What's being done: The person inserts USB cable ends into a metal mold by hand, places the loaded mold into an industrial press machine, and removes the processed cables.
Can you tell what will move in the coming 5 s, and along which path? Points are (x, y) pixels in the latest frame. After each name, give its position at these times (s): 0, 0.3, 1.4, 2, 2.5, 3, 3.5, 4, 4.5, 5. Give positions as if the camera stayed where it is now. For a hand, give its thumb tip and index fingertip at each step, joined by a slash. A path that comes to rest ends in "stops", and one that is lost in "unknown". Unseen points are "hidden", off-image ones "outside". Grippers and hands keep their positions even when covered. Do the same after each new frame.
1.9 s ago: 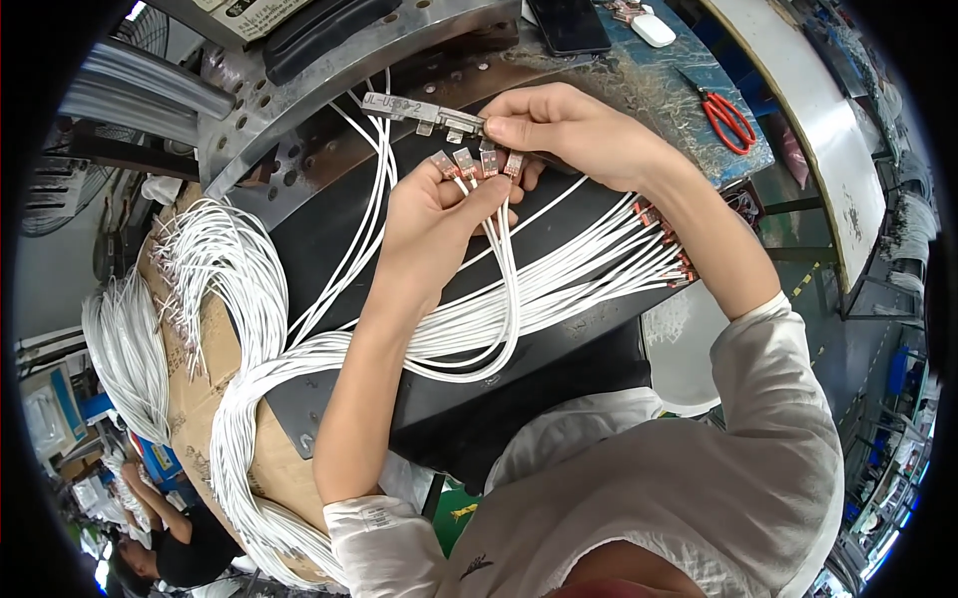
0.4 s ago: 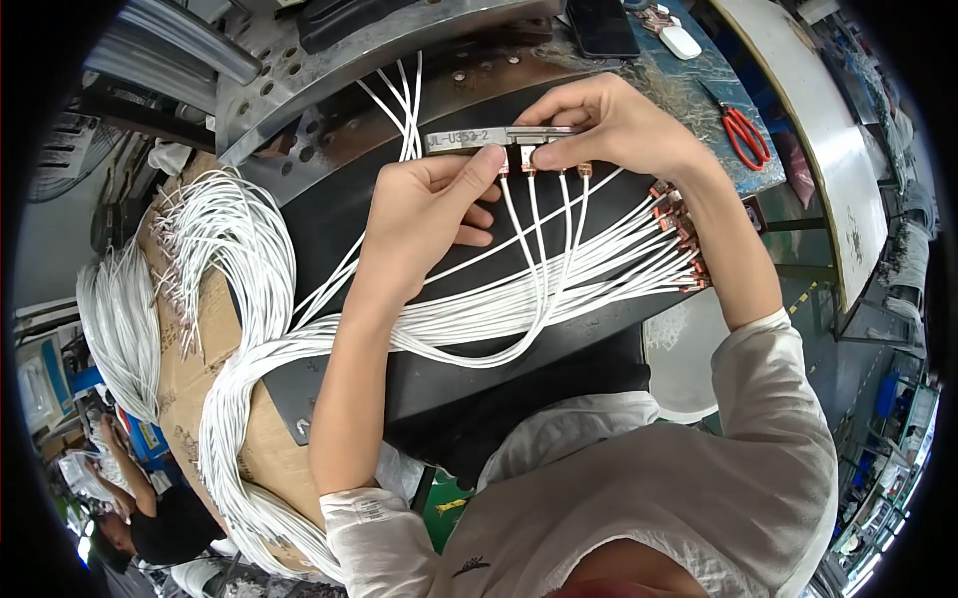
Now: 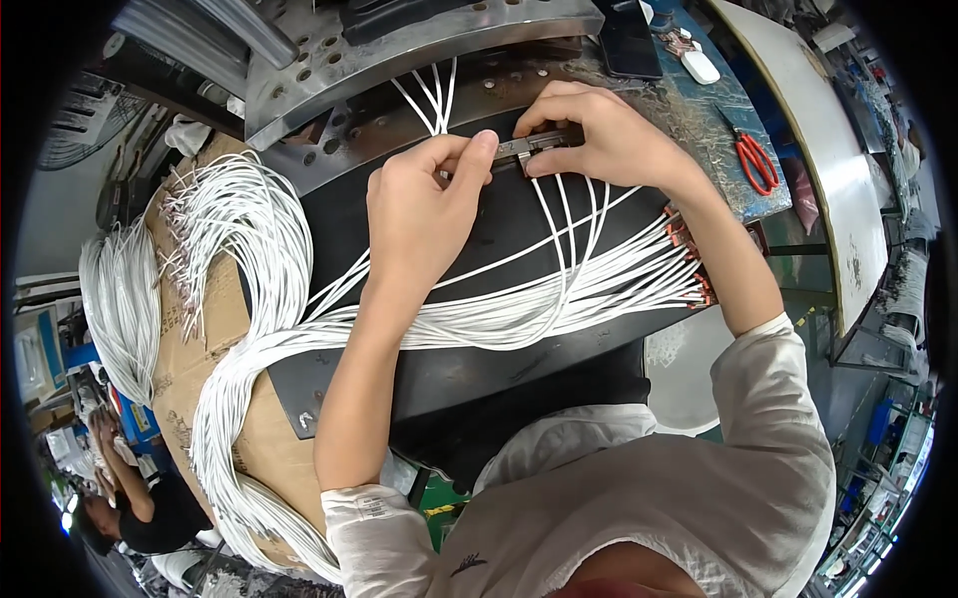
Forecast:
metal mold bar: (516, 147) (527, 143) (555, 138) (555, 138) (520, 149) hidden hidden hidden hidden hidden
metal mold bar: hidden hidden hidden (451, 105) (496, 93) stops
bunch of four white USB cables: (573, 251) (580, 239) (563, 225) (563, 225) (572, 215) (436, 181) (443, 153) stops
bunch of four white USB cables: (440, 120) (440, 120) (420, 186) (289, 195) hidden hidden hidden hidden hidden hidden
left hand: (492, 139)/(480, 164) (486, 138)/(472, 159) (465, 62)/(437, 78) (314, 235)/(279, 199) (606, 247)/(578, 219) (465, 72)/(444, 85) (488, 145)/(451, 108) (428, 408)/(438, 389) (425, 402)/(424, 384) (426, 336)/(428, 289)
right hand: (541, 160)/(524, 126) (577, 148)/(565, 118) outside (524, 112)/(518, 103) (586, 142)/(571, 129) outside (539, 135)/(501, 101) (662, 337)/(631, 329) (646, 317)/(608, 307) (634, 353)/(589, 273)

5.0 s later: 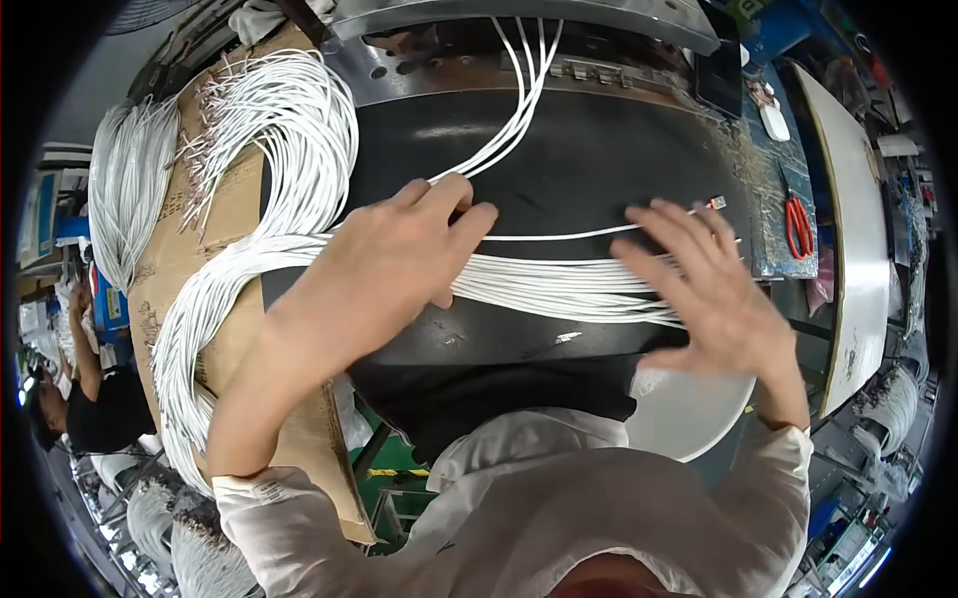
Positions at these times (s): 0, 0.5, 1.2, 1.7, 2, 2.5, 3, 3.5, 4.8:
metal mold bar: (590, 73) (590, 73) (590, 73) (590, 73) (577, 74) (616, 85) (606, 100) (604, 110) (636, 140)
bunch of four white USB cables: hidden (530, 198) (660, 205) (559, 281) (559, 280) (576, 278) (581, 274) (585, 274) (628, 263)
left hand: (453, 285)/(475, 234) (419, 214)/(424, 181) (677, 233)/(655, 241) (656, 189)/(655, 194) (613, 188)/(620, 184) (634, 207)/(624, 196) (627, 192)/(618, 187) (625, 187)/(618, 181) (593, 161)/(577, 173)
right hand: (649, 366)/(634, 273) (619, 302)/(591, 238) (787, 221)/(759, 194) (639, 109)/(630, 79) (618, 103)/(622, 74) (652, 117)/(629, 133) (648, 131)/(621, 133) (645, 137)/(620, 134) (645, 159)/(637, 135)

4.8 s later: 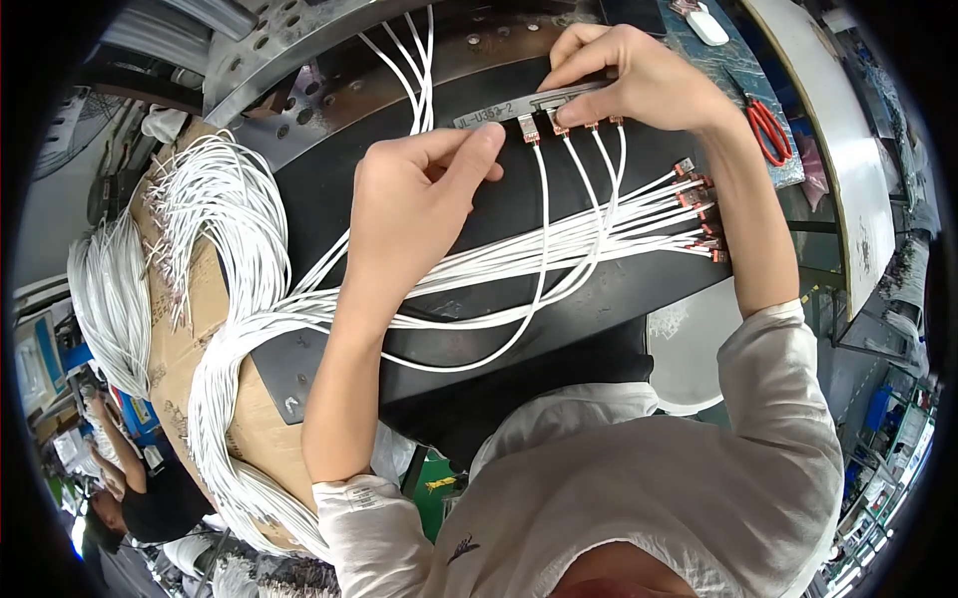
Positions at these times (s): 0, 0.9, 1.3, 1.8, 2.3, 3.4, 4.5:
metal mold bar: (536, 105) (536, 89) (536, 89) (529, 92) outside hidden hidden
bunch of four white USB cables: (422, 108) (422, 143) (220, 242) hidden hidden hidden hidden
bunch of four white USB cables: (581, 232) (574, 203) (574, 203) (571, 169) (460, 72) (423, 123) (423, 123)
left hand: (499, 146)/(493, 161) (442, 25)/(418, 35) (192, 221)/(189, 221) (584, 256)/(575, 190) (533, 92)/(492, 88) (424, 439)/(465, 411) (500, 435)/(496, 368)
right hand: (562, 118)/(547, 95) outside (553, 28)/(548, 11) (634, 91)/(621, 79) outside (642, 379)/(604, 370) (602, 463)/(545, 450)

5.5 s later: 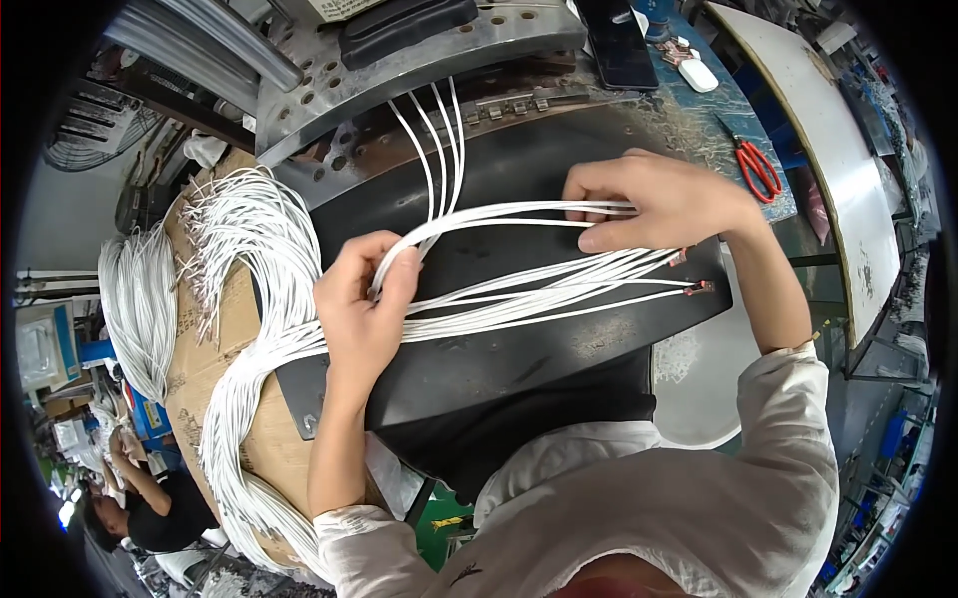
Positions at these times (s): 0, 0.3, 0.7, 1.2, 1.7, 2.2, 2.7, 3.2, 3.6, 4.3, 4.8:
metal mold bar: (506, 109) (506, 109) (506, 109) (500, 113) (517, 111) (516, 131) (514, 144) (517, 157) (536, 153) (541, 159) (541, 159)
bunch of four white USB cables: (445, 179) (445, 179) (445, 179) (445, 179) (445, 179) (445, 179) (445, 179) (445, 179) (445, 179) (445, 179) (453, 204)
bunch of four white USB cables: (486, 214) (556, 222) (567, 306) (531, 306) (548, 298) (535, 303) (543, 301) (549, 297) (556, 289) (578, 253) (578, 253)
left hand: (406, 251)/(403, 244) (501, 251)/(507, 251) (638, 210)/(644, 220) (546, 200)/(550, 196) (566, 209)/(558, 203) (547, 210)/(546, 205) (543, 199)/(547, 203) (534, 185)/(548, 199) (536, 193)/(555, 214) (482, 147)/(460, 134) (474, 103)/(452, 113)
right hand: (593, 239)/(583, 204) (687, 181)/(676, 185) (590, 153)/(559, 169) (533, 126)/(540, 95) (560, 133)/(549, 140) (557, 148)/(542, 157) (553, 176)/(539, 159) (554, 198)/(537, 166) (564, 181)/(552, 153) (510, 89)/(499, 73) (472, 13)/(465, 1)

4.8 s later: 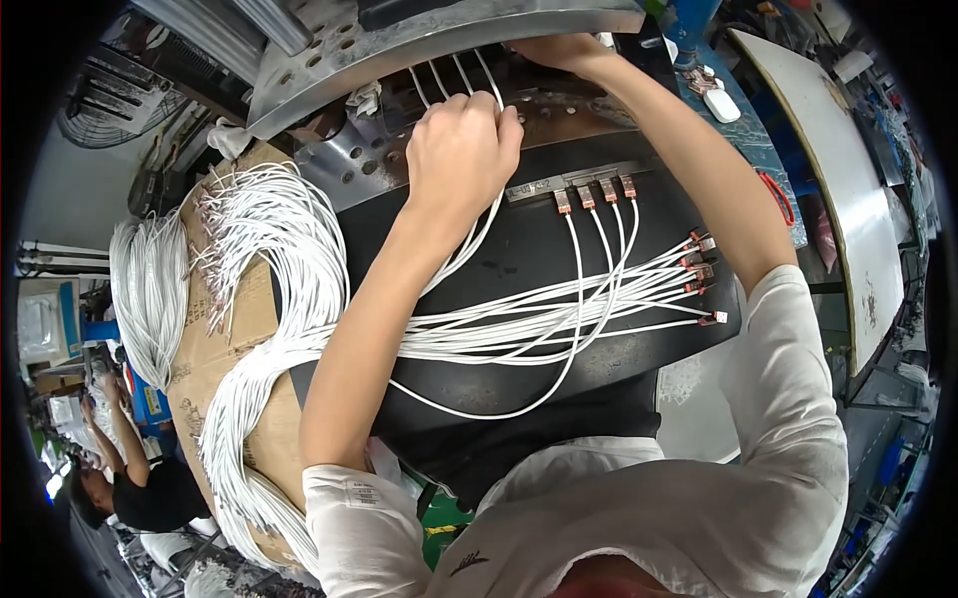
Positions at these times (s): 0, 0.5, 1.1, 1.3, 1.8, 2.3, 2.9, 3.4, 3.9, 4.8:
metal mold bar: (575, 179) (575, 179) (569, 179) (529, 180) hidden hidden hidden hidden hidden hidden
bunch of four white USB cables: (479, 217) (251, 298) hidden hidden hidden hidden hidden hidden hidden hidden
bunch of four white USB cables: (603, 272) (603, 272) (599, 251) (567, 234) (459, 199) (480, 190) (480, 190) (480, 190) (394, 158) (373, 195)
left hand: (508, 119)/(485, 127) (227, 264)/(230, 262) (629, 283)/(609, 233) (622, 266)/(589, 234) (483, 103)/(463, 114) (512, 192)/(479, 150) (422, 433)/(436, 414) (449, 432)/(463, 419) (419, 240)/(433, 201) (431, 258)/(426, 253)
right hand: (505, 26)/(499, 14) (582, 110)/(581, 92) (631, 174)/(616, 160) (593, 160)/(568, 153) (520, 10)/(511, 21) (549, 152)/(529, 137) (665, 376)/(638, 364) (649, 353)/(609, 349) (539, 250)/(518, 217) (679, 207)/(668, 204)

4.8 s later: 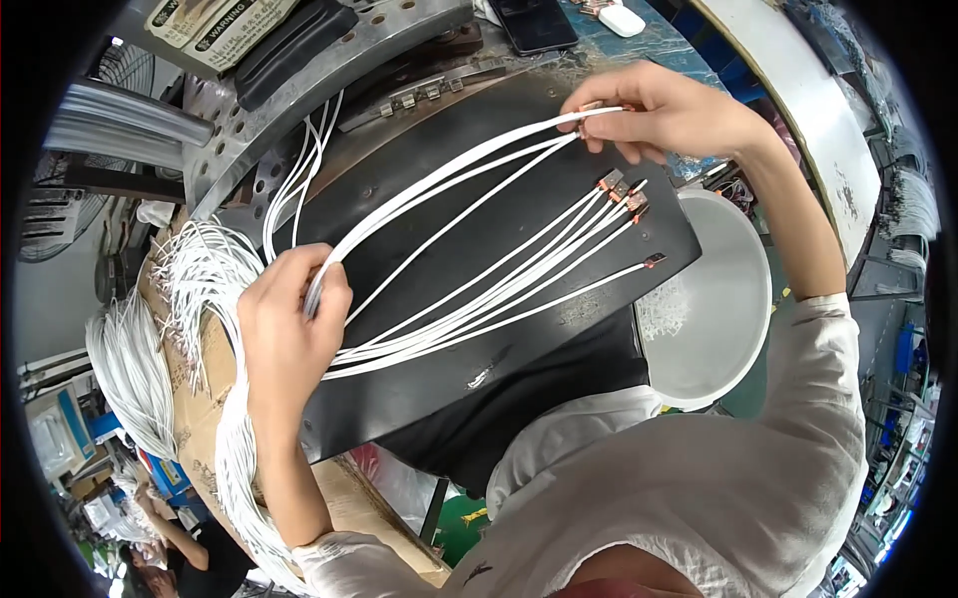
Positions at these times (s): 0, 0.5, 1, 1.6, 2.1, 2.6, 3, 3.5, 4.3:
metal mold bar: (419, 96) (419, 96) (417, 110) (397, 141) (401, 147) (422, 151) (422, 146) (430, 152) (439, 145)
bunch of four white USB cables: (287, 187) (287, 187) (287, 187) (287, 187) (287, 187) (287, 187) (287, 187) (287, 187) (247, 218)
bunch of four white USB cables: (442, 179) (518, 270) (453, 292) (462, 279) (470, 278) (480, 282) (479, 279) (486, 279) (493, 245)
left hand: (339, 267)/(335, 263) (562, 159)/(577, 164) (447, 194)/(460, 183) (455, 185)/(450, 184) (446, 191)/(447, 190) (465, 215)/(457, 190) (457, 209)/(458, 190) (465, 213)/(466, 187) (372, 156)/(357, 142)
right hand: (583, 135)/(576, 136) (484, 67)/(459, 101) (451, 109)/(456, 82) (439, 144)/(436, 160) (444, 156)/(440, 158) (468, 176)/(451, 154) (468, 176)/(453, 153) (467, 176)/(454, 148) (404, 65)/(389, 44)

